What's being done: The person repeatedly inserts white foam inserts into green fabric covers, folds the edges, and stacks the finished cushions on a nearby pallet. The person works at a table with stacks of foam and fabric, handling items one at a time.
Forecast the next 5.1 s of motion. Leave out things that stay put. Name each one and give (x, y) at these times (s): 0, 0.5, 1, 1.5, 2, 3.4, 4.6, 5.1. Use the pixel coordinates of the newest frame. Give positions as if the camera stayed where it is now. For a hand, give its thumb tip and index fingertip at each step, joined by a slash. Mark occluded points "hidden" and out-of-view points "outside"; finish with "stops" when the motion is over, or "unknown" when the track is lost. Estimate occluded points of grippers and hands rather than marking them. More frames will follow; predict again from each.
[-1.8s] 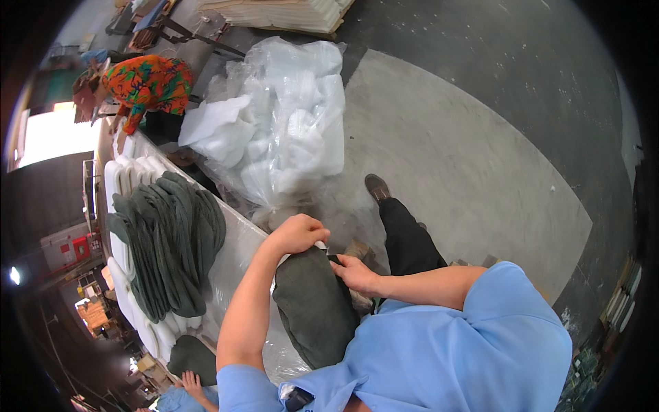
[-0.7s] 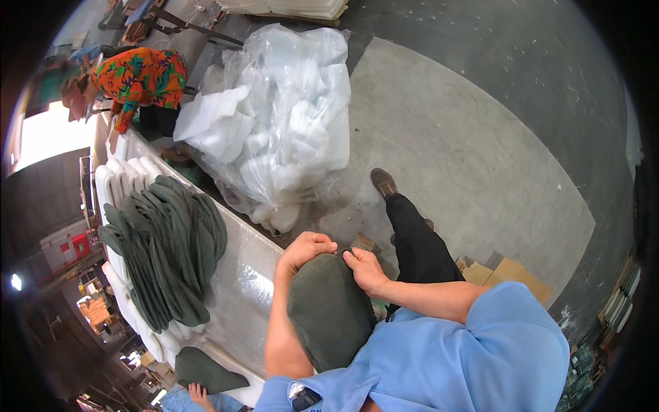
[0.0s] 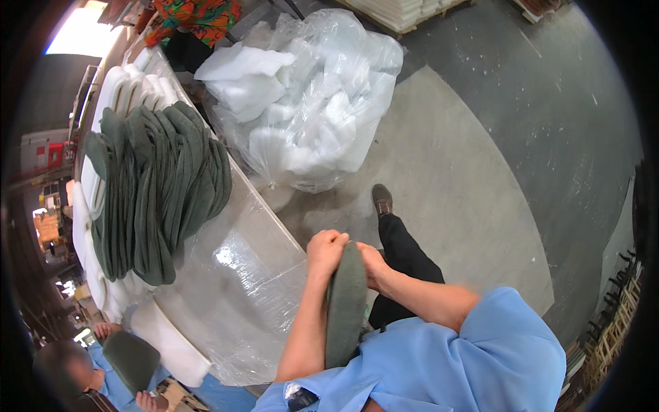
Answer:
green fabric-covered foam cushion: (346, 306) (376, 304) (372, 302) (382, 303) (368, 304) (329, 332) (338, 331) (332, 344)
left hand: (348, 234)/(342, 238) (370, 235)/(368, 241) (359, 239)/(354, 248) (361, 240)/(359, 250) (349, 246)/(345, 257) (294, 323)/(293, 327) (307, 349)/(310, 349) (340, 374)/(346, 363)
right hand: (351, 241)/(342, 248) (370, 237)/(360, 248) (358, 241)/(353, 251) (360, 258)/(358, 257) (358, 237)/(357, 247) (284, 306)/(289, 283) (272, 302)/(278, 291) (285, 304)/(293, 302)

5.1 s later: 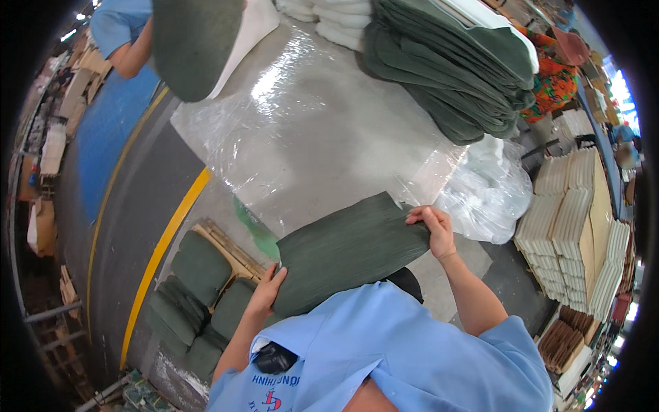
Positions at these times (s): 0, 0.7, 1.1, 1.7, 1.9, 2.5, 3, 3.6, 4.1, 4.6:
green fabric-covered foam cushion: (348, 252) (365, 158) (384, 183) (357, 249) (359, 254) (359, 258) (364, 248) (363, 252) (364, 257) (362, 246)
left hand: (284, 267)/(279, 265) (296, 201)/(280, 195) (273, 204)/(298, 202) (337, 229)/(332, 225) (339, 218)/(334, 214) (337, 209)/(329, 213) (292, 252)/(273, 235) (282, 259)/(273, 270) (279, 246)/(278, 255) (283, 273)/(265, 268)
right hand: (420, 210)/(409, 212) (408, 178)/(407, 166) (421, 235)/(434, 193) (382, 274)/(365, 253) (373, 215)/(367, 199) (365, 192)/(367, 193) (426, 214)/(433, 199) (413, 223)/(430, 230) (406, 207)/(422, 220) (423, 233)/(437, 214)

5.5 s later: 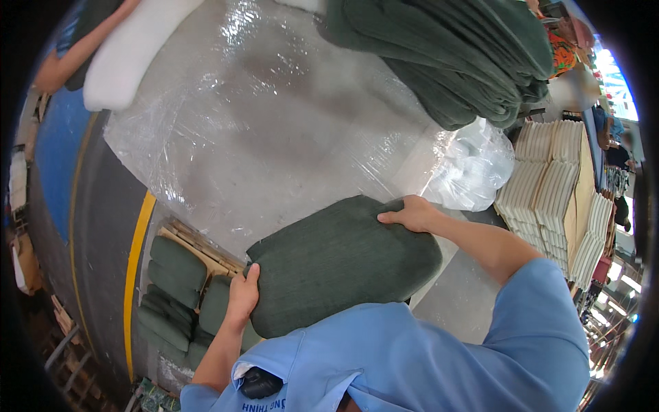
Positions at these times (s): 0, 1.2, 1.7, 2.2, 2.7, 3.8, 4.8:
green fabric-covered foam cushion: (342, 263) (327, 266) (334, 261) (340, 261) (332, 266) (358, 211) (364, 210)
left hand: (255, 263)/(254, 273) (234, 256)/(236, 260) (303, 281)/(290, 258) (258, 300)/(239, 290) (250, 278)/(249, 283) (207, 137)/(237, 136) (294, 73)/(323, 72)
right hand: (379, 218)/(403, 212) (313, 268)/(305, 237) (384, 257)/(375, 234) (419, 238)/(426, 216) (410, 226)/(417, 223) (432, 277)/(449, 230) (332, 120)/(315, 90)

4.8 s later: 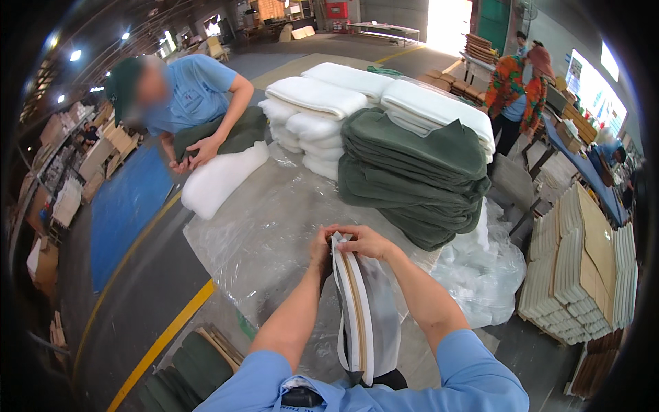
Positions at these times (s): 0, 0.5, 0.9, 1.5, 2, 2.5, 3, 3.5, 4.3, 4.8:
green fabric-covered foam cushion: (362, 309) (362, 307) (357, 311) (368, 313) (372, 304) (367, 261) (365, 270) (376, 300) (373, 268) (351, 291)
left hand: (321, 223)/(339, 224) (339, 216)/(347, 224) (381, 219)/(383, 231) (356, 283)/(372, 293) (365, 292)/(379, 306) (358, 214)/(370, 240) (351, 219)/(369, 227) (369, 293)/(380, 301) (380, 226)/(376, 236) (330, 214)/(344, 223)
right hand: (337, 247)/(329, 232) (336, 243)/(333, 240) (341, 251)/(340, 249) (371, 252)/(370, 253) (381, 253)/(379, 258) (375, 248)/(371, 253) (372, 251)/(371, 253) (388, 270)/(385, 270) (370, 262)/(369, 260) (385, 281)/(383, 273)

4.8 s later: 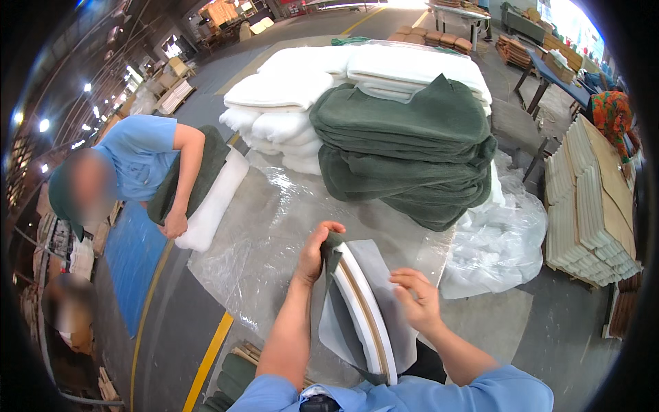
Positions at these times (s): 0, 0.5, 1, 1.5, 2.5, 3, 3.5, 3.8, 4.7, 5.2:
green fabric-covered foam cushion: (362, 307) (374, 319) (372, 313) (392, 321) (398, 329) (399, 322) (398, 327) (398, 319) (389, 318) (383, 322)
left hand: (322, 224)/(341, 229) (276, 270)/(288, 276) (273, 304)/(287, 300) (360, 383)/(353, 357) (400, 310)/(402, 285) (429, 255)/(436, 245) (423, 244)/(424, 241) (411, 247)/(412, 243) (394, 246)/(395, 246) (392, 245)/(392, 244)
right hand: (398, 290)/(394, 281) (461, 338)/(445, 327) (457, 299)/(446, 299) (449, 230)/(432, 239) (441, 273)/(442, 265) (444, 257)/(434, 266) (429, 258)/(428, 259) (434, 246)/(427, 247) (415, 233)/(403, 235) (399, 233)/(398, 238)

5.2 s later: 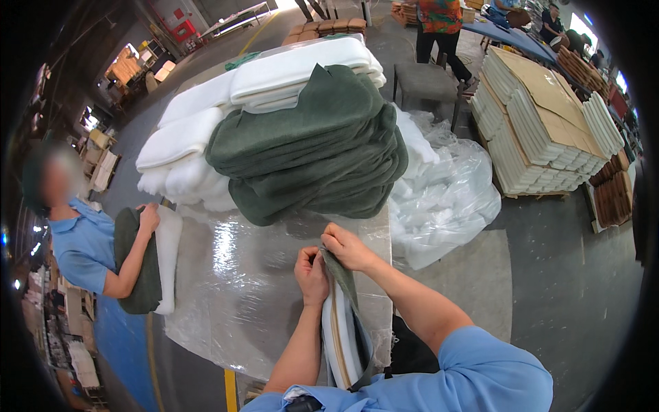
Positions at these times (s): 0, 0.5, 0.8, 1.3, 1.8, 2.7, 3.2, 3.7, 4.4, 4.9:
green fabric-covered foam cushion: (345, 324) (340, 315) (335, 319) (301, 324) (279, 323) (340, 325) (352, 312) (404, 306) (372, 287) (324, 303)
left hand: (322, 250)/(322, 248) (319, 293)/(302, 279) (345, 317)/(303, 295) (296, 345)/(262, 327) (267, 343)/(248, 324) (339, 352)/(317, 345) (365, 353)/(347, 341) (302, 295)/(320, 296) (260, 298)/(289, 288) (326, 300)/(355, 300)
right hand: (323, 235)/(326, 239) (329, 220)/(319, 237) (312, 229)/(311, 239) (326, 252)/(303, 264) (332, 313)/(312, 268) (377, 321)/(361, 244) (402, 326)/(386, 279) (485, 319)/(478, 258) (456, 334)/(471, 306) (390, 345)/(383, 309)

